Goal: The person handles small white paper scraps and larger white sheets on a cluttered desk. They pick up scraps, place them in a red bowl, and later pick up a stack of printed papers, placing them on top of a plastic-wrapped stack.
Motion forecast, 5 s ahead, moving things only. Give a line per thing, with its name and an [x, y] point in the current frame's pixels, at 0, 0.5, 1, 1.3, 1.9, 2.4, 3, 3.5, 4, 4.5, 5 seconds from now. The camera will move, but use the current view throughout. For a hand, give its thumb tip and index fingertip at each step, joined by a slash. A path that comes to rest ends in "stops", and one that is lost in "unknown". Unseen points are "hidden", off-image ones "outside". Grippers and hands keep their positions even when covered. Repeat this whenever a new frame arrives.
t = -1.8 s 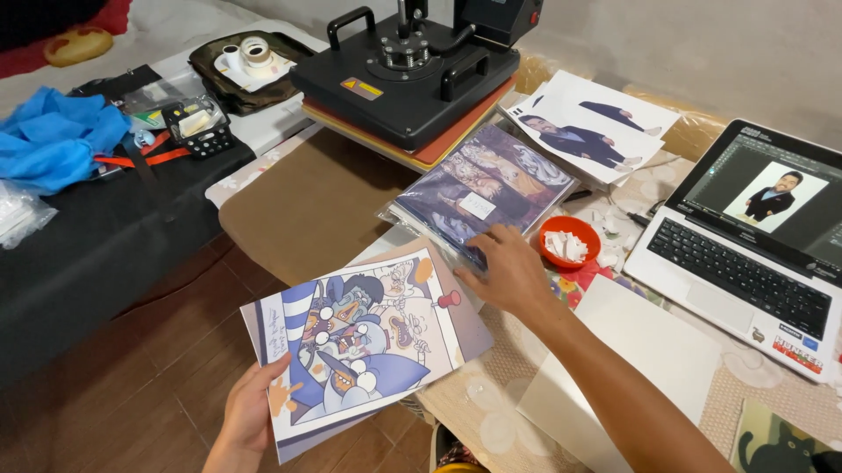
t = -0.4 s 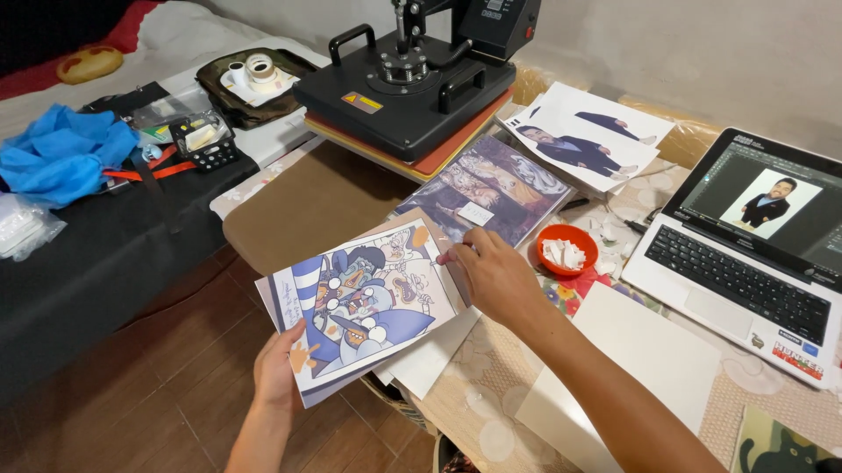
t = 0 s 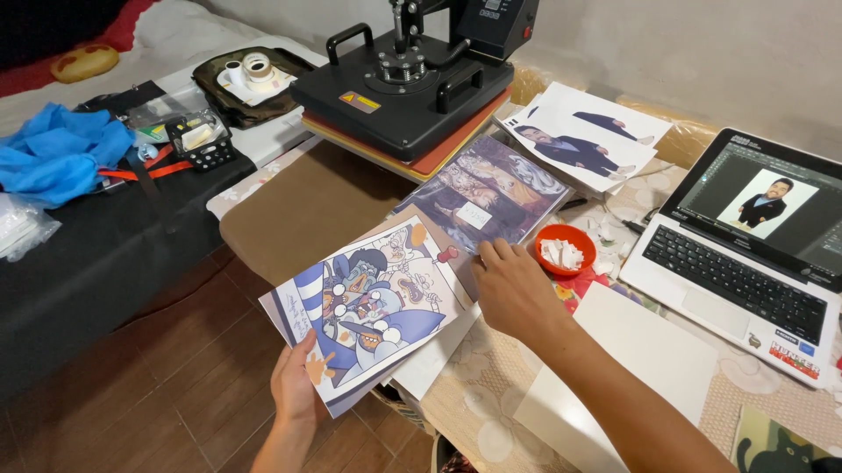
cartoon art prints: [372, 309] [370, 309] [374, 311] [382, 308] [382, 285] [397, 290] [428, 258] [445, 236] [471, 218] [483, 206] [479, 207]
plastic-wrapped stack of prints: [482, 206] [485, 204] [486, 202] [487, 202] [490, 199] [492, 199] [509, 195] [505, 196] [484, 211] [483, 211] [476, 214]
left hand: [314, 333]/[314, 331] [317, 338]/[312, 333] [320, 345]/[317, 335] [329, 341]/[325, 332] [324, 309]/[327, 305] [347, 318]/[344, 308] [377, 272]/[377, 266] [369, 260]/[375, 256] [411, 244]/[412, 248] [433, 233]/[412, 238] [434, 245]/[422, 246]
right hand: [486, 281]/[487, 279] [489, 285]/[491, 284] [486, 278]/[487, 281] [482, 281]/[472, 283] [486, 275]/[464, 260] [479, 269]/[470, 270] [506, 251]/[545, 234] [513, 253]/[541, 239] [508, 243]/[539, 227] [511, 241]/[541, 220] [510, 249]/[534, 225]

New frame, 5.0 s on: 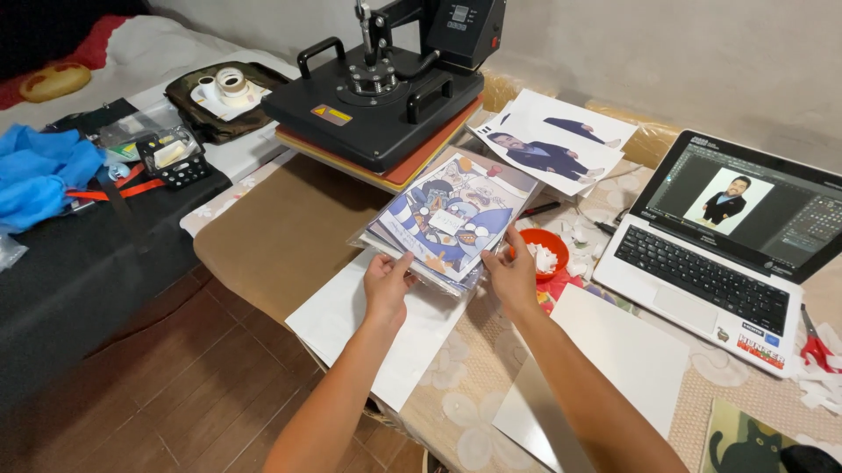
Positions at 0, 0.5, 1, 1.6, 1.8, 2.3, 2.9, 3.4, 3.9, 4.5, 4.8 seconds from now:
glossy white board: [595, 382] [595, 382] [595, 382] [595, 382] [595, 382] [595, 382] [597, 394] [553, 415] [412, 406] [359, 384] [359, 367]
white paper sheet with taped edges: [388, 328] [388, 328] [388, 328] [385, 316] [385, 323] [392, 327] [424, 340] [397, 387] stops
left hand: [409, 254]/[398, 256] [408, 267]/[380, 260] [471, 403]/[468, 370] [384, 442]/[418, 365] [354, 397]/[395, 379] [349, 408]/[403, 386] [450, 452]/[454, 413] [510, 445]/[490, 422] [352, 413]/[346, 382] [276, 406]/[278, 377] [283, 384]/[284, 359]
right hand: [483, 256]/[507, 231] [480, 257]/[507, 232] outside/[559, 414] outside outside outside outside/[605, 463] outside [458, 322]/[456, 302] [451, 277]/[438, 254] [449, 272]/[438, 256]

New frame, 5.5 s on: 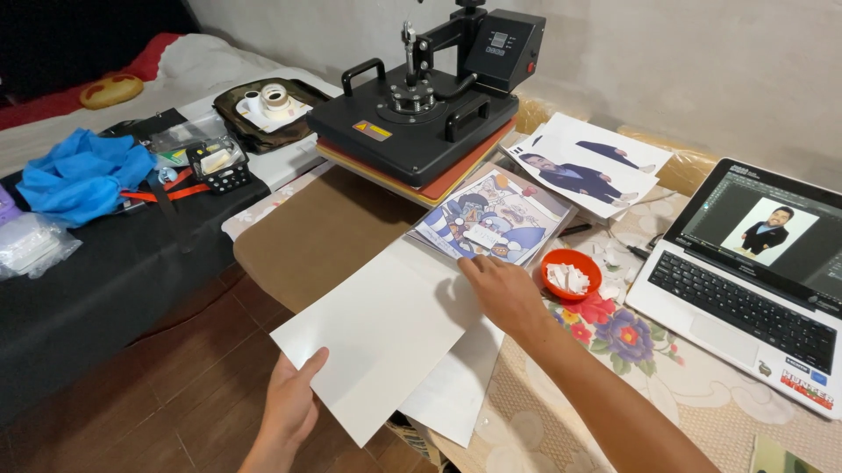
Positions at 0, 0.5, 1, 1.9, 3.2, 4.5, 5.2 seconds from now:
glossy white board: [382, 331] [415, 299] [434, 294] [438, 273] hidden hidden hidden
white paper sheet with taped edges: [454, 388] [454, 388] [454, 388] [454, 388] [516, 406] [756, 453] [733, 449]
left hand: [323, 349]/[317, 324] [375, 311]/[376, 297] [399, 321]/[400, 295] [442, 283]/[441, 287] outside/[490, 439] [636, 364]/[636, 336] [622, 358]/[624, 334]
right hand: [490, 284]/[473, 274] [475, 289]/[462, 277] [479, 281]/[477, 277] [475, 278]/[473, 272] [568, 382]/[574, 350] [746, 459]/[770, 452] [741, 462]/[752, 468]

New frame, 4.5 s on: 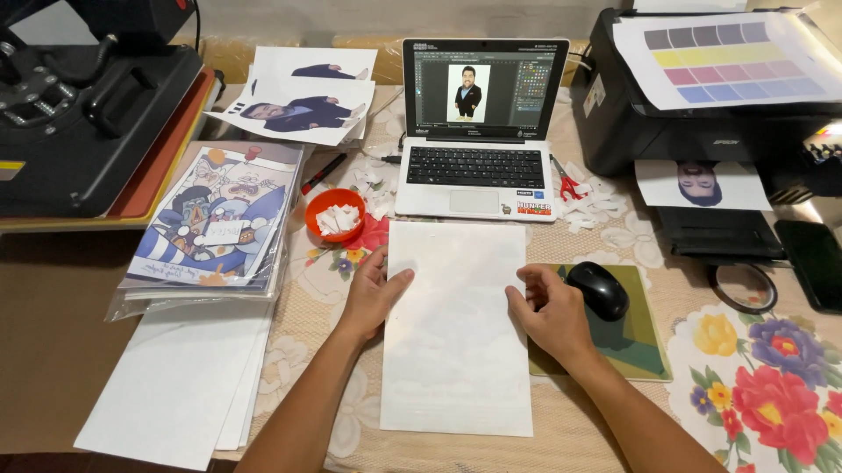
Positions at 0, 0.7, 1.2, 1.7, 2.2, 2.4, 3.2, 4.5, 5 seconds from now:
white paper sheet with taped edges: [457, 322] [447, 328] [446, 324] [436, 335] [425, 352] [422, 355] [426, 353] [433, 347] [433, 344]
left hand: [411, 271]/[405, 246] [404, 270]/[401, 246] [401, 267]/[396, 244] [393, 270]/[392, 249] [398, 273]/[400, 259] [409, 275]/[416, 259] [405, 275]/[407, 254] [404, 274]/[401, 249] [403, 273]/[394, 246]
right hand: [511, 293]/[524, 278] [508, 300]/[516, 298] [524, 294]/[517, 285] [514, 308]/[504, 303] [504, 319]/[503, 325] [502, 318]/[503, 328] [506, 317]/[499, 329] [508, 310]/[502, 324] [509, 309]/[500, 319]

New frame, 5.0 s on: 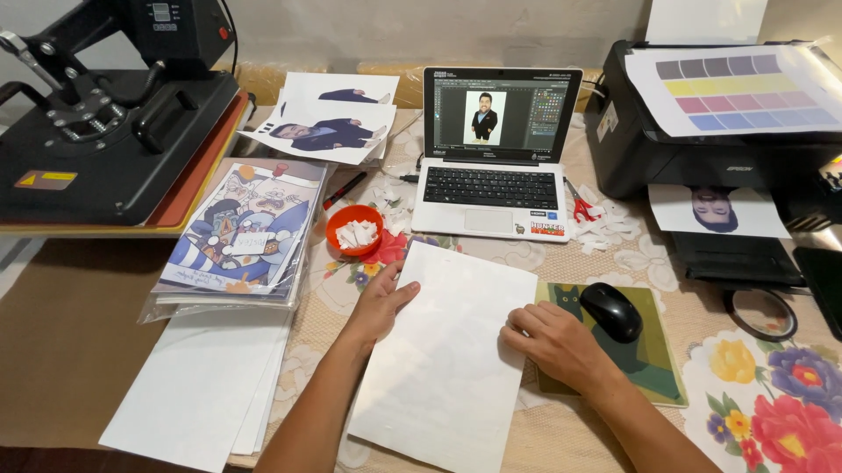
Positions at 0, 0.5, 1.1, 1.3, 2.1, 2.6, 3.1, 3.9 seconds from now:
left hand: [417, 285]/[410, 259] [415, 283]/[404, 258] [402, 274]/[399, 250] [404, 274]/[400, 250] [409, 281]/[405, 263] [423, 293]/[398, 267] [421, 294]/[401, 265] [411, 280]/[392, 249]
right hand: [521, 324]/[512, 334] [521, 322]/[512, 331] [520, 315]/[525, 312] [526, 310]/[521, 299] [508, 314]/[507, 319] [506, 321]/[505, 318] [519, 321]/[519, 317] [535, 318]/[538, 312]

